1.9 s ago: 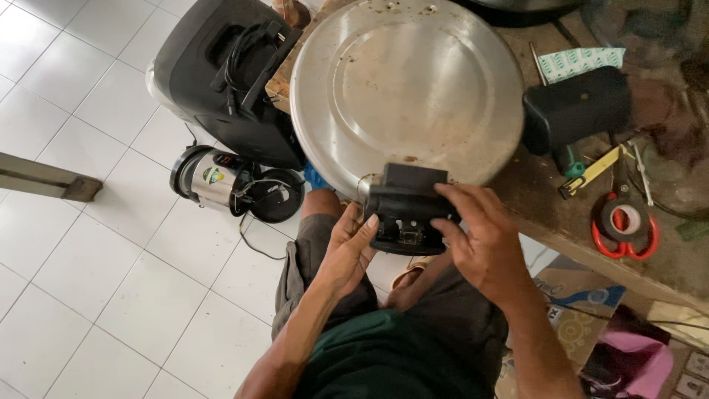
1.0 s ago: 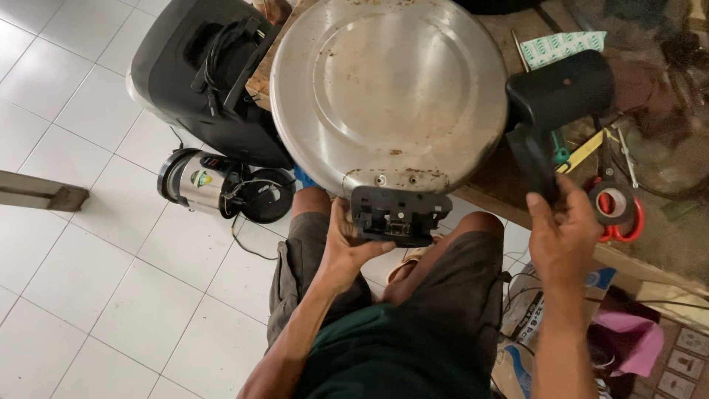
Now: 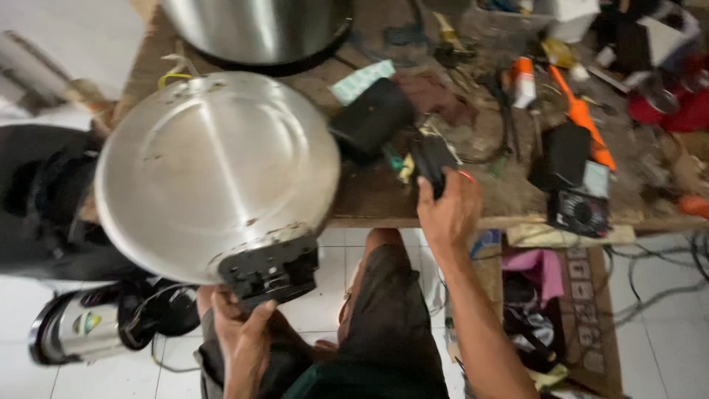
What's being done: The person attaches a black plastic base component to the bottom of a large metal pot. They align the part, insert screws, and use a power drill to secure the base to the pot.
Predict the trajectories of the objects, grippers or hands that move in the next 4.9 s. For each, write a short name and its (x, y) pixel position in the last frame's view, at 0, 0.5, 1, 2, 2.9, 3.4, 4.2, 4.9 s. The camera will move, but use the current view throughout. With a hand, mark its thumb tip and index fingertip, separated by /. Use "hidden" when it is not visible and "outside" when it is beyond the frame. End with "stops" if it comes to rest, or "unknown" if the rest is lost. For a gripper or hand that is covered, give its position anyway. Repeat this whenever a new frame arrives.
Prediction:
black plastic base bracket: (270, 273) (258, 274) (268, 271) (275, 272) (272, 285) (258, 294) (250, 279) (248, 278)
curved black plastic cover: (563, 155) (562, 144) (455, 148) (295, 189) (403, 175) stops
left hand: (276, 308)/(238, 288) (263, 312)/(227, 283) (267, 305)/(233, 281) (275, 305)/(241, 281) (263, 322)/(235, 286) (227, 308)/(229, 282) (227, 294)/(232, 280) (228, 292)/(236, 279)
right hand: (423, 189)/(446, 176) (527, 167)/(585, 155) (443, 196)/(431, 181) (335, 212)/(329, 191) (319, 295)/(296, 251) (299, 287)/(282, 265) (281, 266)/(278, 252) (297, 260)/(269, 254)

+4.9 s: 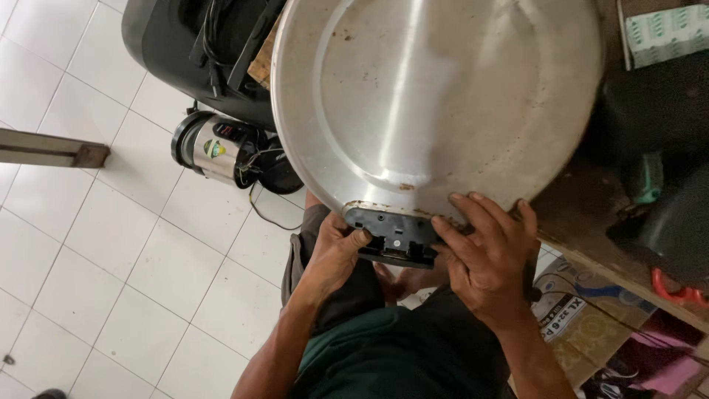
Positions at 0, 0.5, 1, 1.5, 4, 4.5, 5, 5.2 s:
black plastic base bracket: (395, 235) (394, 234) (395, 235) (395, 234) hidden hidden hidden (427, 238)
small metal screw: hidden hidden hidden hidden hidden outside outside (705, 243)
left hand: (370, 239)/(378, 222) (371, 237)/(378, 224) (371, 236)/(374, 219) (391, 241)/(375, 208) unknown
right hand: (457, 245)/(434, 227) (439, 243)/(435, 225) (430, 243)/(422, 225) (424, 245)/(421, 227) outside outside outside outside

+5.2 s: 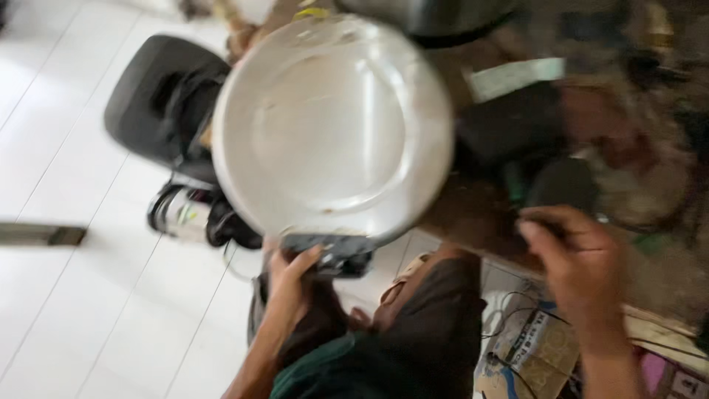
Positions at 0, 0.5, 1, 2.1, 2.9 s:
black plastic base bracket: (329, 254) (312, 246) (310, 248) (293, 244) (277, 224)
small metal screw: (518, 221) (321, 233) hidden hidden hidden
left hand: (318, 254)/(301, 234) (306, 246)/(290, 230) (306, 248)/(291, 233) (301, 247)/(286, 226) (295, 254)/(288, 225)
right hand: (531, 231)/(526, 221) (327, 231)/(325, 230) (329, 240)/(339, 245) (321, 239)/(321, 238) (322, 226)/(325, 241)

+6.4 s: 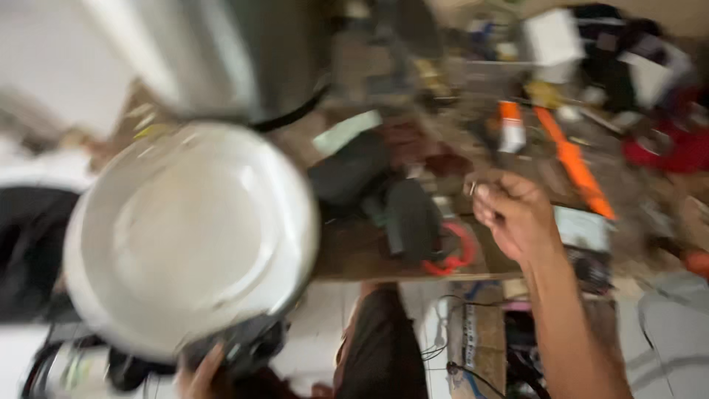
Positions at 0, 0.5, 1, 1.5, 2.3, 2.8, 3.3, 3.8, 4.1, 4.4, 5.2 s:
black plastic base bracket: (238, 344) (231, 334) (222, 333) (217, 334) (231, 337) (229, 339) (222, 343) (229, 339) (228, 338) (219, 339) (241, 329)
small metal screw: (473, 188) (216, 323) hidden hidden (217, 329) stops
left hand: (225, 354)/(197, 342) (231, 335)/(212, 326) (230, 334)/(215, 329) (228, 337)/(212, 334) (230, 339)/(208, 322) (210, 340)/(206, 334) (195, 342)/(198, 329) (228, 341)/(208, 318) (230, 336)/(209, 320) (233, 336)/(212, 322) (223, 341)/(214, 318)
right hand: (475, 197)/(471, 184) (224, 320)/(221, 315) (220, 325)/(227, 328) (204, 334)/(233, 329) (240, 349)/(229, 305) (241, 344)/(225, 305) (241, 343)/(222, 311) (238, 344)/(224, 309) (239, 346)/(224, 313) (203, 342)/(201, 334) (291, 366)/(295, 354)

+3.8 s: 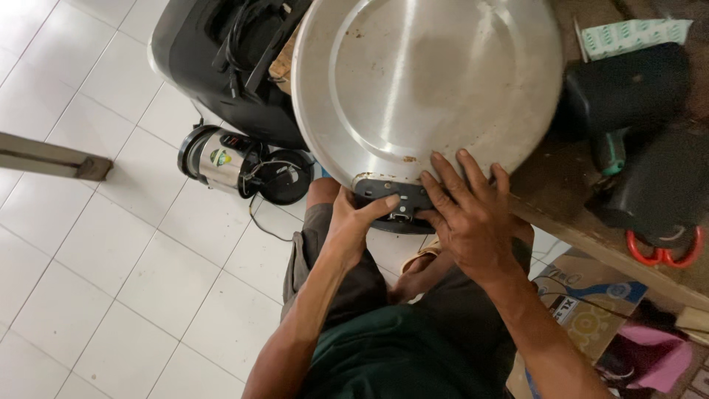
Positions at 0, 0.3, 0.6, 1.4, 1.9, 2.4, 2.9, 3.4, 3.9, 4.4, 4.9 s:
black plastic base bracket: (399, 205) (398, 203) (379, 200) (400, 202) (413, 204) (429, 207) (394, 200) (415, 205) (415, 215) stops
right hand: (408, 213)/(417, 175) (412, 217)/(417, 178) (383, 195)/(384, 187) (482, 262)/(488, 254) (599, 387)/(595, 393) (613, 331)/(630, 332) (533, 246)/(534, 236) (539, 303)/(531, 292) (529, 310)/(517, 305) (531, 320)/(517, 323) (633, 397)/(620, 342)

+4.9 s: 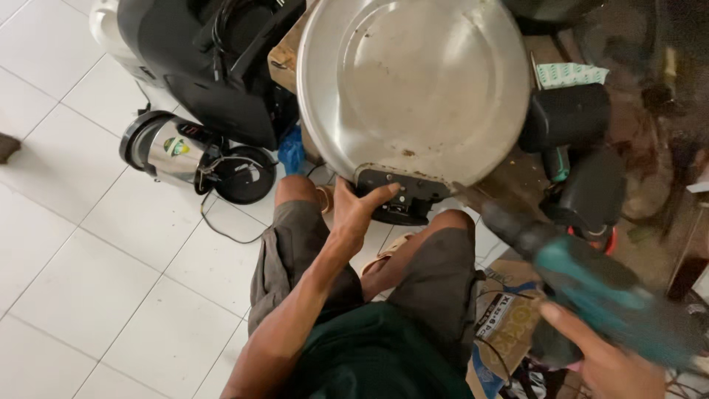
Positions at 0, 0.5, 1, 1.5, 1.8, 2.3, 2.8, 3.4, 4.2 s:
teal cordless drill: (593, 286) (568, 260) (567, 236) (542, 165) (541, 163) (532, 172) (537, 171) (505, 173) (474, 157)
left hand: (397, 188)/(366, 166) (392, 191)/(358, 169) (392, 191)/(364, 181) (390, 194)/(362, 184) (390, 195)/(361, 184) (390, 194)/(363, 182) stops
right hand: (566, 355)/(556, 312) (521, 279)/(569, 227) (693, 210)/(627, 232) (536, 222)/(512, 158) (544, 211)/(526, 152) (530, 218)/(503, 154) (522, 223)/(508, 163) (497, 227)/(487, 156) (483, 207)/(480, 170)

